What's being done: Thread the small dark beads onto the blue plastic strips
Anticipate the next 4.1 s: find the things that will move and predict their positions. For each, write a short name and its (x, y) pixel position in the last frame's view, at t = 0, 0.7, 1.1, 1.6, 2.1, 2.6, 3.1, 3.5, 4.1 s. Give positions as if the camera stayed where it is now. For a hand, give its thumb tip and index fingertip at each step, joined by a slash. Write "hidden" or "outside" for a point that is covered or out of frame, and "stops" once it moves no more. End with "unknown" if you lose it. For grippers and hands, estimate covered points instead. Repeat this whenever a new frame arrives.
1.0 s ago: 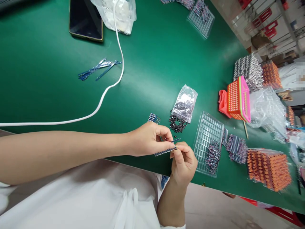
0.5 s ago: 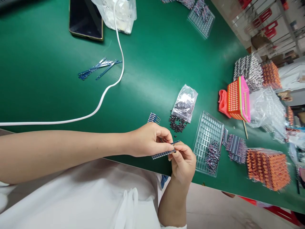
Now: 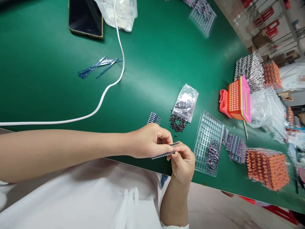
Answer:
comb-like panel of blue strips: (163, 155) (162, 156) (160, 156) (161, 156) (160, 154) (164, 149) (165, 150) (166, 152) (165, 139)
single thin blue strip: (174, 144) (174, 145) (173, 147) (173, 147) (174, 141) (176, 141) (173, 147) (175, 146) (221, 146)
left hand: (173, 150)/(168, 154) (172, 151)/(169, 156) (172, 152)/(167, 157) (172, 152)/(168, 157) (174, 148)/(168, 147) (174, 147)/(173, 144) (173, 145)/(167, 150) (175, 148)/(167, 151) (177, 133)/(169, 135)
right hand: (173, 151)/(174, 151) (172, 153)/(173, 152) (170, 154)/(171, 153) (171, 154)/(171, 153) (179, 148)/(173, 147) (177, 147)/(175, 146) (177, 150)/(173, 149) (180, 150)/(177, 149) (223, 147)/(222, 145)

